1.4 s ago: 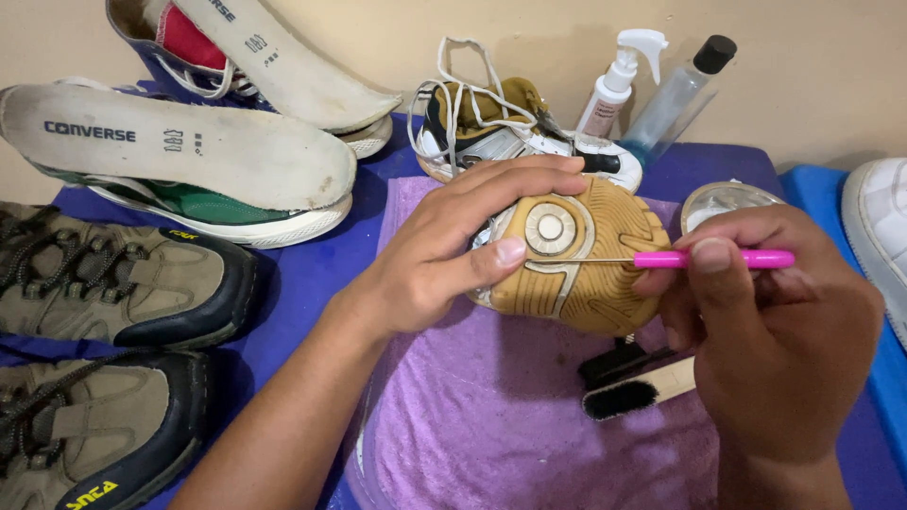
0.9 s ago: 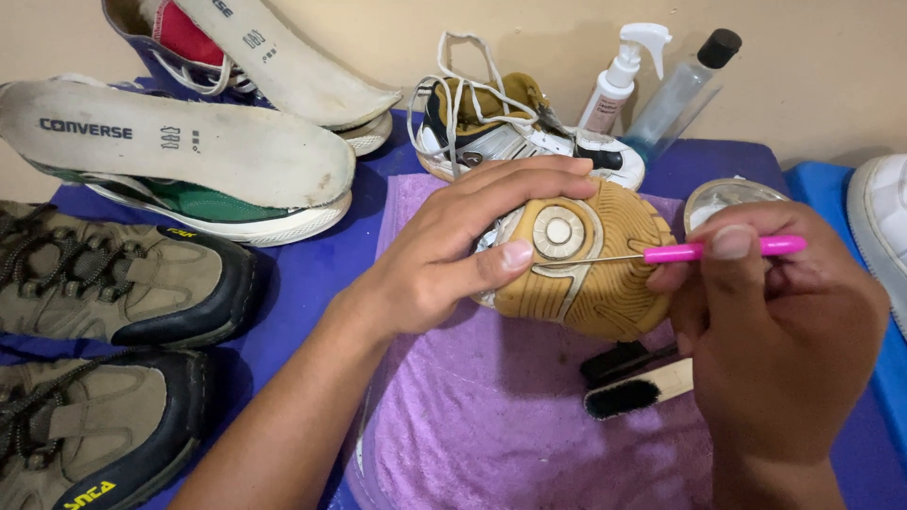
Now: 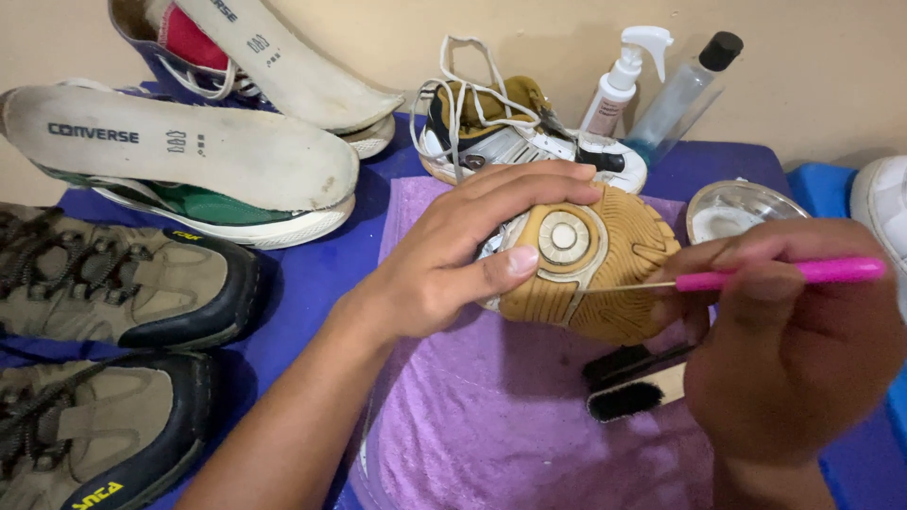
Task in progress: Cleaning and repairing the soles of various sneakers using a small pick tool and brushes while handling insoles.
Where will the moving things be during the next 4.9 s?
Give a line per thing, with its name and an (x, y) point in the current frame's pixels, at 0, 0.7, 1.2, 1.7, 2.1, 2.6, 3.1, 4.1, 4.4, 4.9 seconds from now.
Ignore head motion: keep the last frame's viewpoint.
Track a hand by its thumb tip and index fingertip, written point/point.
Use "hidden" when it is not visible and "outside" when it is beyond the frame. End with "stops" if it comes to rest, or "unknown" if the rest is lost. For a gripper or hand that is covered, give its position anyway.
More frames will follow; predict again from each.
white sneaker with tan rubber sole: (581, 261) (568, 255) (568, 257) (571, 266) (579, 272) (589, 278) (575, 241) (572, 250) (576, 254) (593, 227)
pink-handled pick tool: (730, 279) (669, 206) (665, 214) (629, 180) (621, 174) (628, 196) (519, 416) (539, 466) (830, 391) (749, 129)
left hand: (533, 257)/(590, 198) (528, 249)/(580, 193) (530, 252)/(584, 196) (534, 260)/(588, 200) (540, 264)/(591, 202) (555, 276)/(602, 214) (522, 232)/(573, 176) (519, 246)/(576, 184) (525, 249)/(578, 185) (553, 268)/(604, 178)
right hand: (779, 253)/(748, 254) (706, 156)/(659, 182) (670, 180)/(645, 209) (611, 134)/(622, 167) (604, 121)/(597, 159) (626, 125)/(599, 150) (486, 445)/(495, 440) (504, 488)/(495, 497) (833, 444)/(791, 349) (683, 165)/(699, 148)

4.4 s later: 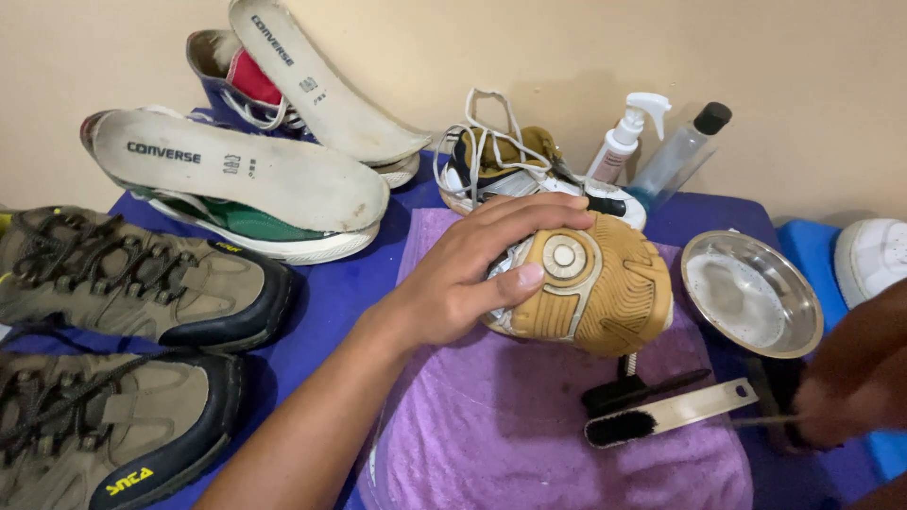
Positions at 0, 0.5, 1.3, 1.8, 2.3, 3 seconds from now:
white sneaker with tan rubber sole: (584, 280) (599, 259) (604, 245) (605, 245) (607, 231) (593, 229)
pink-handled pick tool: (805, 418) (735, 185) (764, 208) (763, 212) (763, 184) (748, 166)
left hand: (541, 272)/(587, 222) (566, 289)/(611, 218) outside unknown
right hand: (808, 468)/(771, 378) (678, 211)/(693, 198) (690, 235)/(753, 253) (700, 238)/(764, 255) (695, 223)/(762, 232) (676, 216)/(769, 219)

